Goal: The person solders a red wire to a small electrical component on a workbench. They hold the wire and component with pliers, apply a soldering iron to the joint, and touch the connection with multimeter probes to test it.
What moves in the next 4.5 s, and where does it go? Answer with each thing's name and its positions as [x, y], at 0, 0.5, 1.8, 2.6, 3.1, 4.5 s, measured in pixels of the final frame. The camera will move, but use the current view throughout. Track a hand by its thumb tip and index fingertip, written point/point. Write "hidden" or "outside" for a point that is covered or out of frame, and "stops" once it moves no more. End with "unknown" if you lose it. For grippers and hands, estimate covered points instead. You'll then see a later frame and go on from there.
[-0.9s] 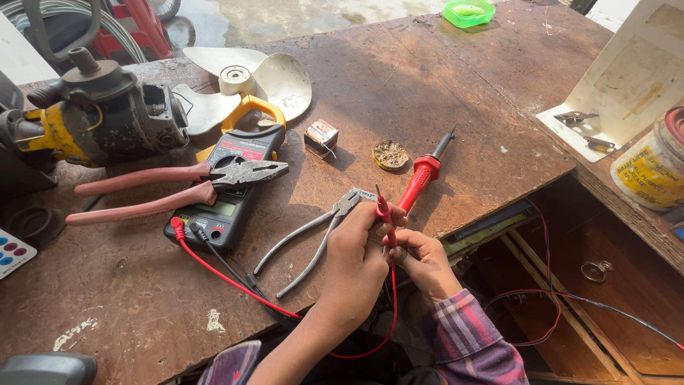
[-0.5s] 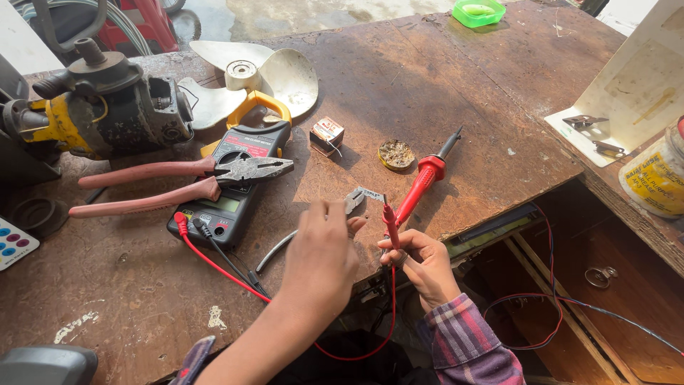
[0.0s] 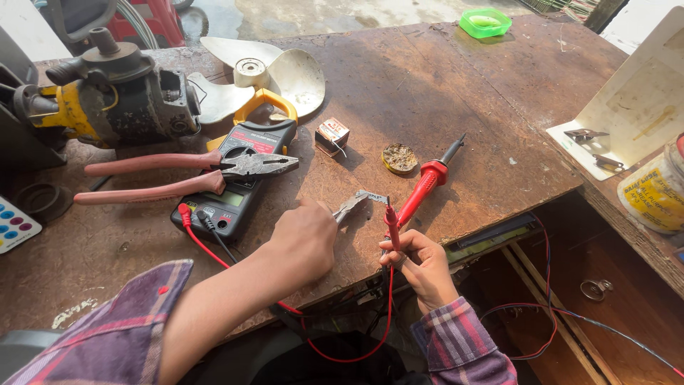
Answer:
grey metal cutting pliers: [340, 214] [345, 211] [345, 243] [344, 253] [346, 254] [370, 243]
red multimeter probe with lead: [392, 227] [394, 232] [397, 238] [400, 251] [395, 258] [429, 257]
left hand: [326, 244]/[312, 226] [323, 243]/[317, 224] [303, 284]/[309, 213] [323, 239]/[319, 225] [327, 253]/[324, 231] [335, 221]/[342, 199]

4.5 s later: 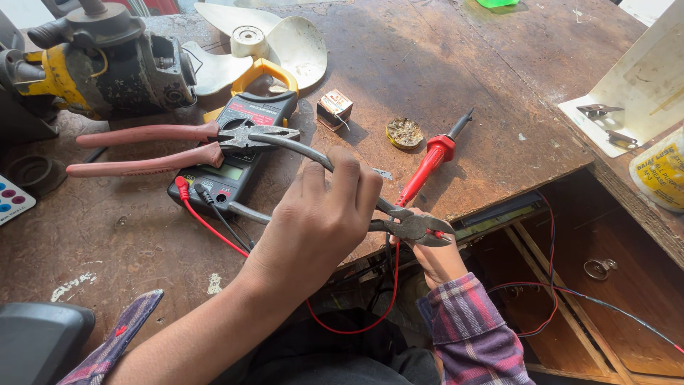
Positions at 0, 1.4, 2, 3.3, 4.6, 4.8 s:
grey metal cutting pliers: [376, 212] [365, 207] [324, 198] [332, 194] stops
red multimeter probe with lead: [433, 233] [414, 219] [412, 202] [431, 215] [409, 196] [410, 199]
left hand: [339, 192]/[347, 168] [337, 203]/[341, 162] [329, 209]/[297, 195] [413, 233]/[419, 214] [393, 226]/[410, 196] [394, 230]/[410, 203]

